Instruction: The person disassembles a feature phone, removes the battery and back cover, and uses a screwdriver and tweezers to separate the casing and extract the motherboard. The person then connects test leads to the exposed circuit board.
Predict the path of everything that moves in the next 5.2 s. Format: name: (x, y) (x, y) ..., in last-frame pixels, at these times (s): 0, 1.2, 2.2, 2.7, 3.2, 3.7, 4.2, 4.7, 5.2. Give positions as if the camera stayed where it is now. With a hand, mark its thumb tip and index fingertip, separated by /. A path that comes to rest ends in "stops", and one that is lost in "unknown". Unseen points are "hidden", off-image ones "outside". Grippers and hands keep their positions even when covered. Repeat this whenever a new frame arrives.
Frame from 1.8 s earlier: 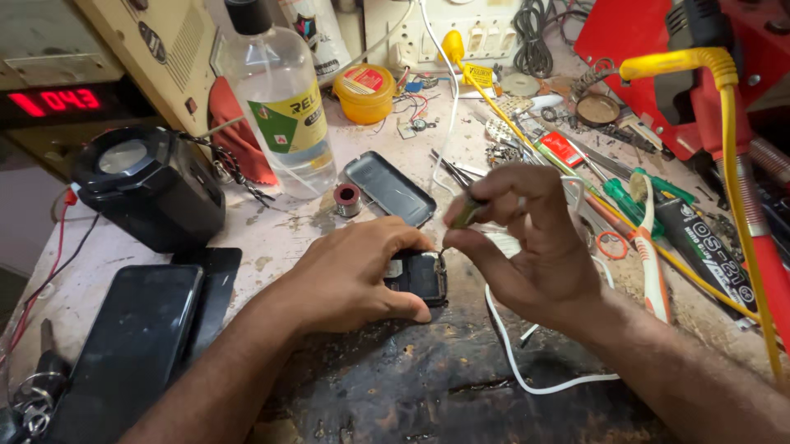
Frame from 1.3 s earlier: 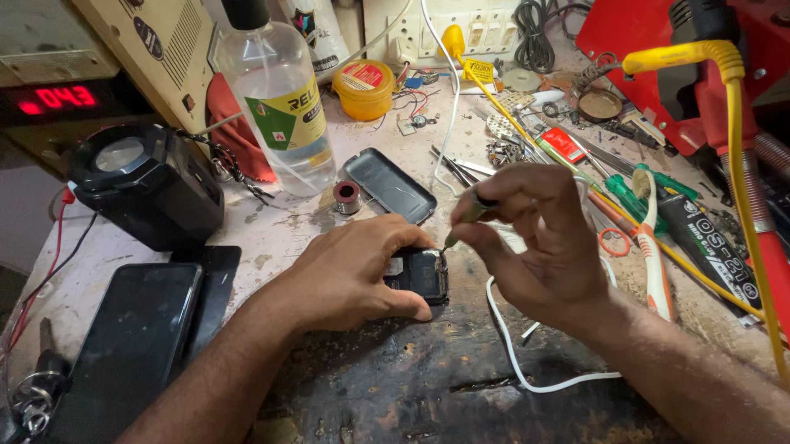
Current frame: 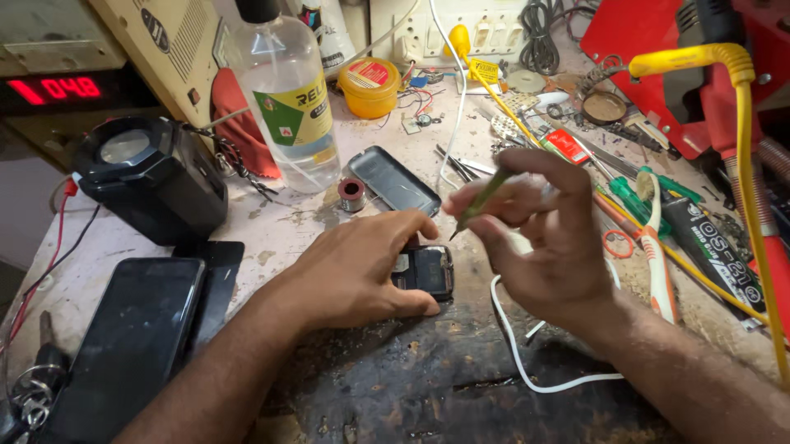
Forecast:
black feature phone body: (416, 271) (415, 264) (415, 263) (416, 266) (417, 261) (430, 241) (423, 246) (430, 234) (402, 213)
green precision screwdriver: (480, 201) (474, 231) (470, 230) (470, 229) (462, 221) (523, 159) (531, 157) (523, 159) (478, 178)
left hand: (436, 313)/(428, 237) (433, 300)/(430, 232) (429, 302)/(437, 233) (428, 302)/(443, 253) (430, 295)/(436, 236) (422, 229)/(427, 220) (459, 296)/(434, 213) (450, 269)/(425, 197) (394, 166)/(422, 147)
right hand: (469, 224)/(511, 155) (448, 273)/(495, 193) (456, 263)/(474, 202) (456, 263)/(475, 198) (458, 258)/(477, 178) (496, 195)/(561, 97) (496, 193)/(560, 95) (489, 198)/(548, 101) (482, 218)/(476, 201)

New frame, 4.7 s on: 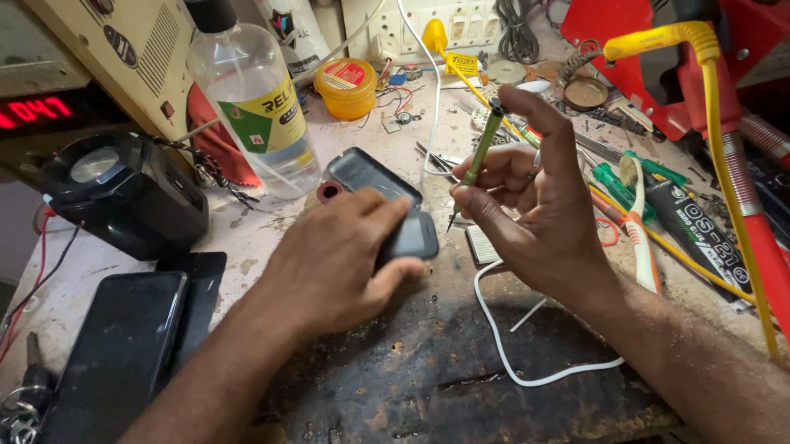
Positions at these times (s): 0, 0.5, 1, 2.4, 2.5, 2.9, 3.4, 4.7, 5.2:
black feature phone body: (405, 237) (373, 218) (386, 222) (403, 197) (402, 198) (404, 205) (401, 195) (386, 200) (410, 206)
green precision screwdriver: (479, 158) (440, 180) (412, 208) stops
left hand: (426, 271)/(400, 201) (359, 172)/(391, 151) (374, 171)/(376, 163) (422, 257)/(355, 129) (420, 253)/(360, 126) (425, 262)/(362, 123) (420, 256)/(362, 122) (395, 232)/(342, 141) (412, 222)/(365, 138)
right hand: (458, 197)/(506, 98) (457, 218)/(450, 201) (440, 241)/(437, 229) (436, 260)/(456, 213) (435, 263)/(455, 215) (432, 271)/(443, 231) (434, 263)/(453, 201) (429, 268)/(427, 212) (442, 270)/(431, 206)

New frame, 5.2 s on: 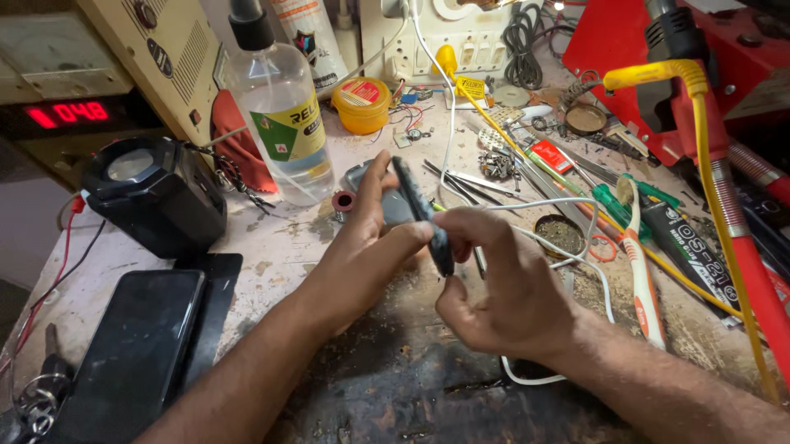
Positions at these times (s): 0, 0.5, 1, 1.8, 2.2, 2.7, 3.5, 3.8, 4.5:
black feature phone body: (423, 216) (451, 230) (441, 251) (416, 244) (430, 229) (435, 230) (411, 196) (418, 205) (412, 195)
left hand: (425, 230)/(380, 151) (460, 270)/(467, 177) (458, 264)/(459, 204) (432, 208)/(421, 181) (461, 264)/(446, 225) (467, 276)/(450, 230) (444, 267)/(363, 139) (451, 281)/(377, 124) (430, 251)/(367, 116)
right hand: (452, 276)/(445, 215) (484, 251)/(474, 181) (473, 241)/(461, 192) (441, 294)/(425, 181) (429, 280)/(448, 152) (439, 267)/(442, 181) (450, 267)/(446, 219) (451, 279)/(444, 236) (446, 271)/(445, 249)

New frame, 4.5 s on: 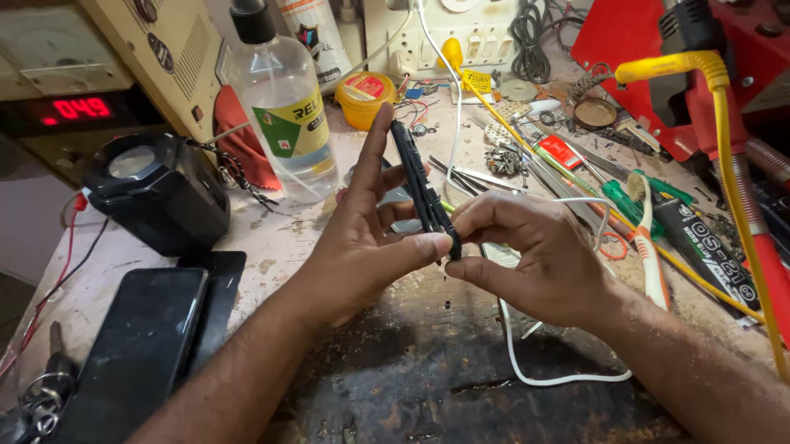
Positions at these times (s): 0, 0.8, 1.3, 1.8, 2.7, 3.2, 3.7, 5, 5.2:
black feature phone body: (423, 191) (459, 236) (466, 241) (448, 203) (455, 208) (452, 212) (461, 222) stops
left hand: (441, 248)/(377, 111) (465, 297)/(448, 164) (467, 284)/(461, 170) (411, 198)/(423, 148) (469, 264)/(468, 196) (468, 269)/(447, 181) (463, 285)/(454, 190) (461, 278)/(453, 185) (463, 272)/(451, 187)
right hand: (457, 269)/(456, 247) (483, 219)/(472, 171) (497, 186)/(480, 179) (489, 196)/(481, 143) (461, 298)/(473, 130) (472, 231)/(468, 141) (491, 204)/(482, 161) (497, 180)/(494, 170) (490, 172)/(480, 155)

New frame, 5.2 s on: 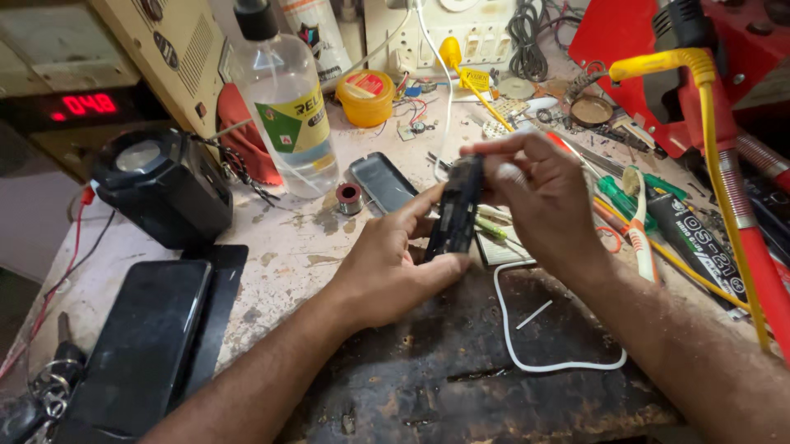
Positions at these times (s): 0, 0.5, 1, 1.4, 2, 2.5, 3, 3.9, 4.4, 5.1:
black feature phone body: (454, 212) (443, 190) (408, 185) (415, 190) (416, 197) (421, 212) (429, 214) (395, 193) (391, 192) (422, 193)
phone front casing with keypad: hidden (466, 205) (512, 173) (573, 142) (517, 159) hidden hidden (500, 144) stops
silver metal tweezers: hidden hidden hidden (482, 166) (482, 166) (482, 166) (482, 166) (482, 166) (468, 161) (525, 104)
left hand: (460, 265)/(449, 181) (441, 245)/(423, 153) (385, 197)/(422, 159) (393, 191)/(434, 168) (394, 195)/(434, 179) (405, 200)/(442, 203) (409, 204)/(448, 190) (374, 165)/(384, 159) (391, 201)/(361, 133) (424, 229)/(383, 124)
right hand: (488, 166)/(478, 149) (462, 216)/(458, 124) (520, 157)/(516, 99) (550, 182)/(569, 59) (504, 173)/(511, 120) (459, 230)/(443, 176) (468, 192)/(459, 173) (469, 199)/(484, 180) (482, 177)/(484, 176) (530, 87)/(526, 90)

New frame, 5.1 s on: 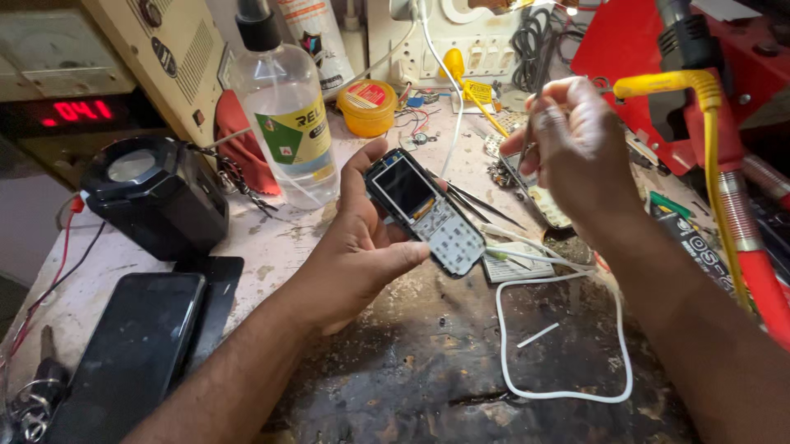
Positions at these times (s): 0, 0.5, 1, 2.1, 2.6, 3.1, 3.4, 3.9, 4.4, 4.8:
black feature phone body: (423, 212) (391, 180) (388, 180) (409, 187) (422, 203) (439, 214) (455, 240) (452, 242) (460, 249) (446, 241)
silver metal tweezers: (531, 130) (532, 152) (521, 179) (559, 138) (542, 130) (570, 134) (549, 144) (527, 168) (533, 137) (492, 201)
left hand: (425, 249)/(385, 141) (413, 220)/(341, 122) (408, 213)/(346, 137) (420, 229)/(373, 124) (427, 246)/(398, 128) (438, 258)/(418, 140) (443, 279)/(440, 178) (444, 279)/(444, 187) (447, 281)/(436, 170) (448, 268)/(424, 172)
right hand: (533, 107)/(529, 109) (485, 196)/(487, 177) (476, 208)/(481, 192) (490, 164)/(498, 146) (499, 166)/(496, 143) (505, 159)/(524, 138) (489, 172)/(501, 155) (470, 193)/(482, 176) (489, 165)/(498, 150) (458, 228)/(468, 208)

